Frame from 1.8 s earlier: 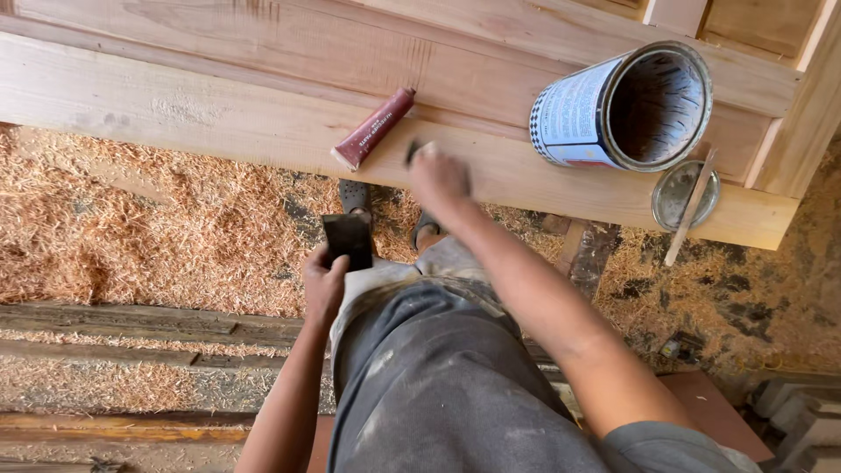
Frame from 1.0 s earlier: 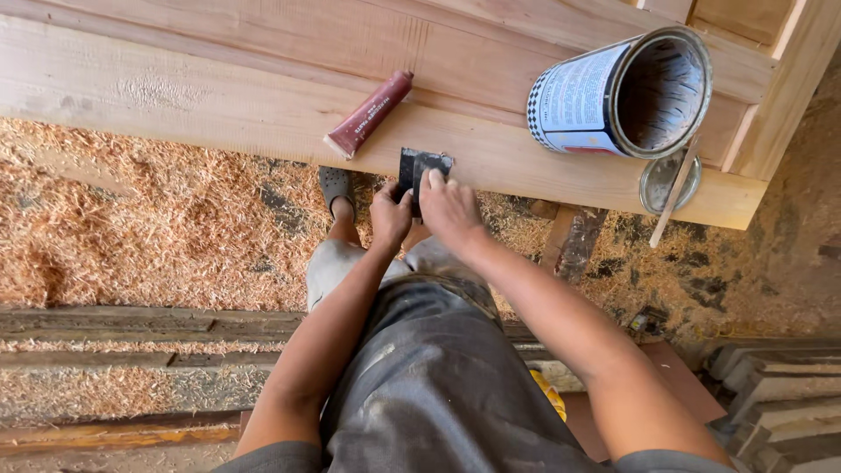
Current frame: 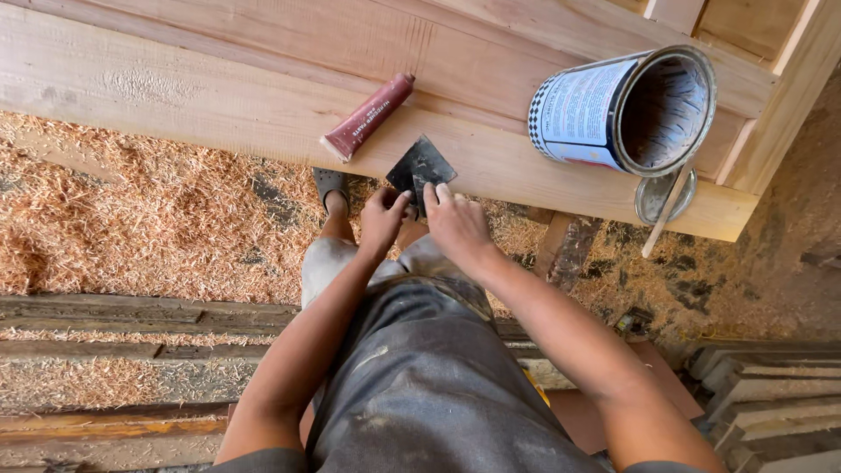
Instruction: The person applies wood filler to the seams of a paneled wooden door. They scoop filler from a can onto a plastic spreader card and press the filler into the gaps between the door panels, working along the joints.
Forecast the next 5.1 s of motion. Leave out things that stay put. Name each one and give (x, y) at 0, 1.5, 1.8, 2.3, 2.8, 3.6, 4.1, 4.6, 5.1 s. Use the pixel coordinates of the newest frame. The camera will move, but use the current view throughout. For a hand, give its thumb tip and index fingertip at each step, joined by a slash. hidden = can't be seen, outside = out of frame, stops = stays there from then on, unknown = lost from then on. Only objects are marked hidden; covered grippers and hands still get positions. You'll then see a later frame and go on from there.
dark square spreader card: (418, 164) (408, 171) (409, 172) (412, 175) (416, 175) (410, 180) (403, 177) stops
dark square spreader card: (424, 192) (424, 149) (421, 148) hidden hidden hidden hidden hidden hidden
right hand: (439, 204)/(433, 180) (423, 171)/(423, 168) (426, 167)/(427, 166) (431, 169)/(434, 169) (434, 174)/(435, 170) (456, 209)/(444, 183) (421, 185)/(423, 156) (431, 181)/(429, 155) (428, 178)/(428, 154)

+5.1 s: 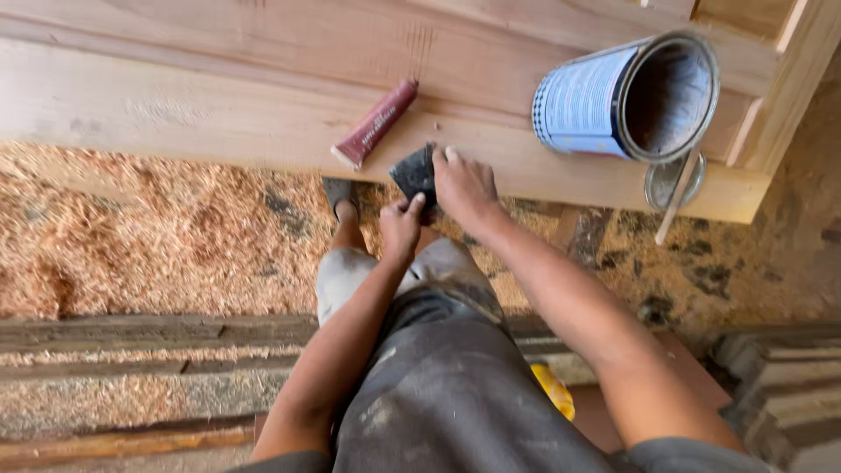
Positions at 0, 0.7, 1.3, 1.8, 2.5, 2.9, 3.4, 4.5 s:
dark square spreader card: (413, 175) (379, 219) (376, 204) (482, 183) (428, 174) (422, 173) (414, 165) (419, 174)
dark square spreader card: hidden (457, 136) (448, 169) (448, 167) (412, 168) (406, 172) (400, 184) (412, 163)
left hand: (426, 186)/(432, 197) (380, 234)/(388, 241) (374, 229)/(381, 222) (467, 213)/(471, 218) (425, 177)/(425, 173) (422, 182)/(424, 182) (417, 190)/(420, 192) (413, 174)/(414, 192)
right hand: (440, 173)/(438, 149) (466, 148)/(452, 133) (462, 204)/(449, 155) (480, 185)/(474, 195) (432, 172)/(419, 149) (425, 171)/(414, 144) (431, 167)/(414, 143) (431, 181)/(422, 157)

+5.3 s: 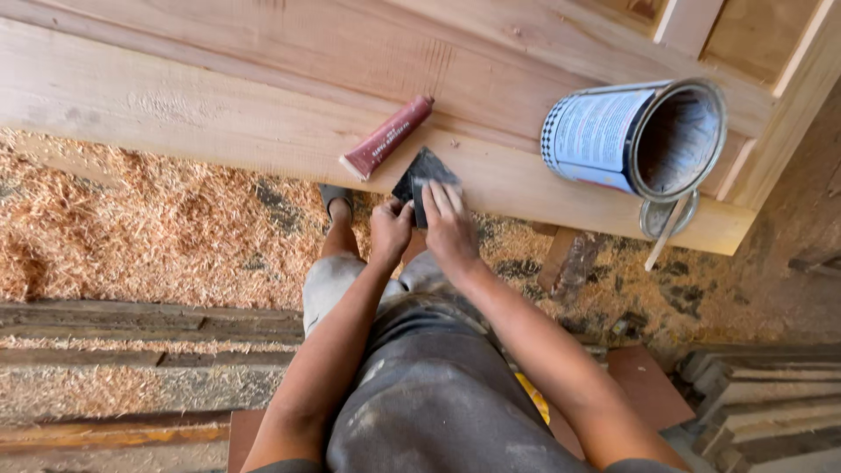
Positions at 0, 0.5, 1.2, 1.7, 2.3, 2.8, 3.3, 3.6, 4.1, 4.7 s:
dark square spreader card: (422, 202) (426, 197) (428, 178) (432, 190) (520, 237) (574, 276) (543, 291) (528, 256) (492, 263) (438, 273)
dark square spreader card: (422, 176) (420, 181) (414, 193) (418, 188) (428, 239) (545, 291) (527, 291) (436, 272) (386, 277) (391, 244)
left hand: (416, 194)/(410, 213) (416, 194)/(415, 203) (417, 195)/(417, 201) (415, 197)/(416, 206) (408, 239)/(420, 220) (536, 278)/(540, 266) (517, 283)/(514, 260) (423, 271)/(418, 257) (377, 273)/(373, 261) (377, 236)/(382, 225)
right hand: (432, 206)/(424, 177) (437, 208)/(429, 177) (443, 190)/(433, 159) (444, 195)/(433, 163) (531, 225)/(525, 208) (615, 237)/(579, 247) (557, 265)/(552, 264) (528, 237)/(538, 231) (439, 227)/(431, 225) (447, 285)/(444, 269)

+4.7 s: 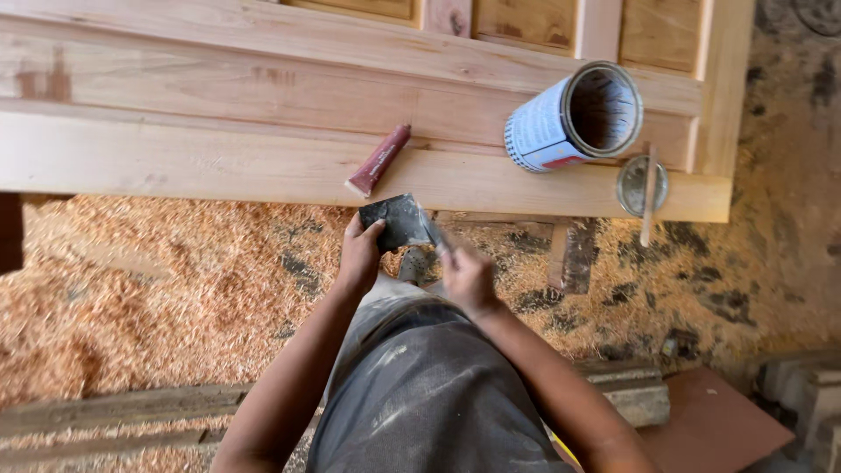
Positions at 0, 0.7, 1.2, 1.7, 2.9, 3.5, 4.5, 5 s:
dark square spreader card: (436, 236) (470, 248) (504, 226) (487, 234) (481, 248) (501, 234) (557, 186) (557, 186)
dark square spreader card: (393, 222) (431, 219) (431, 226) (433, 211) (420, 212) (437, 233) (489, 147) (498, 44)
flat wooden stir stick: (649, 194) (649, 194) (649, 194) (649, 194) (649, 194) (649, 194) (664, 171) (691, 151)
left hand: (381, 220)/(384, 211) (423, 216)/(425, 206) (422, 217)/(428, 205) (425, 212)/(418, 195) (423, 216)/(415, 208) (436, 227)/(424, 229) (485, 154)/(492, 146) (499, 54)/(508, 59)
right hand: (445, 244)/(441, 233) (477, 263)/(474, 263) (513, 213)/(511, 206) (494, 225)/(492, 223) (504, 245)/(510, 242) (530, 230)/(523, 223) (662, 193)/(667, 196) (692, 178)/(690, 179)

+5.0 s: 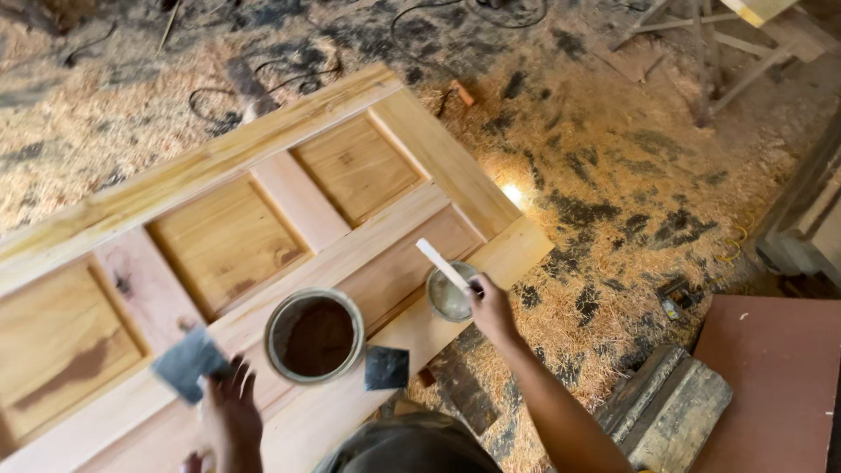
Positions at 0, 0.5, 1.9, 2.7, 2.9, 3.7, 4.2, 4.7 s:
dark square spreader card: (192, 364) (215, 312) (197, 357) (273, 347) (272, 346) (273, 343) (225, 335) (218, 410)
flat wooden stir stick: (447, 269) (335, 334) (388, 306) (371, 310) (376, 297) (382, 282) (403, 253) (486, 276)
left hand: (197, 373)/(220, 355) (232, 327)/(260, 317) (205, 371)/(200, 354) (263, 355)/(274, 335) (263, 353)/(276, 328) (263, 344)/(275, 312) (218, 353)/(223, 329) (204, 433)/(209, 411)
right hand: (466, 289)/(467, 289) (375, 330)/(368, 324) (424, 303)/(418, 295) (425, 298)/(405, 294) (430, 292)/(409, 284) (445, 269)/(412, 266) (447, 255)/(440, 249) (462, 296)/(470, 304)

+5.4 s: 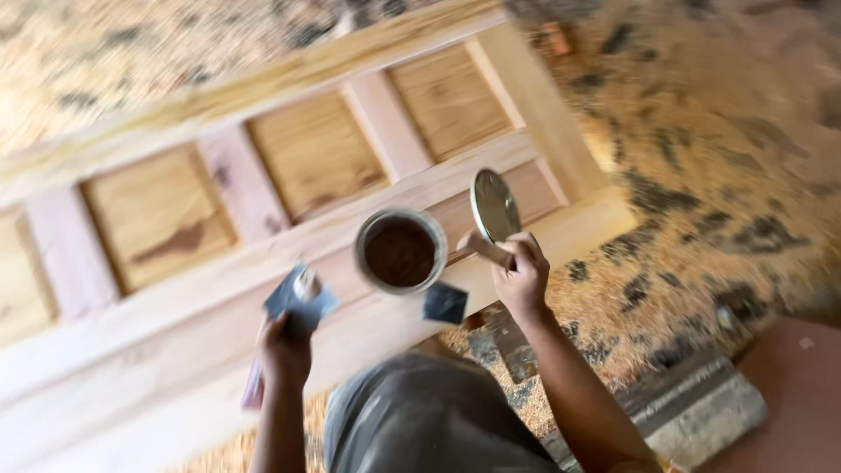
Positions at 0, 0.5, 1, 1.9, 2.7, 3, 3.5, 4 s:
dark square spreader card: (444, 304) (444, 304) (444, 304) (447, 304) (506, 343) (507, 376) (501, 381) (496, 377)
dark square spreader card: (300, 300) (248, 359) (285, 351) (350, 345) stops
flat wooden stir stick: (486, 250) (351, 313) (381, 239) (407, 248) stops
round metal can lid: (494, 208) (395, 247) (406, 249) stops
maroon hardener tube: (254, 385) (254, 385) (254, 385) (260, 380) (378, 389) (422, 401) (444, 426) (442, 421)
left hand: (281, 318)/(283, 312) (246, 375)/(248, 357) (279, 363)/(277, 343) (298, 357)/(280, 345) (385, 389)/(379, 365) (426, 414)/(427, 374) (449, 424)/(449, 412) (447, 417)/(446, 412)
right hand: (498, 253)/(504, 253) (393, 297)/(389, 297) (402, 261)/(416, 251) (441, 320)/(470, 288) (516, 337)/(501, 320) (507, 366)/(503, 363) (493, 380)/(464, 348) (479, 379)/(457, 347)

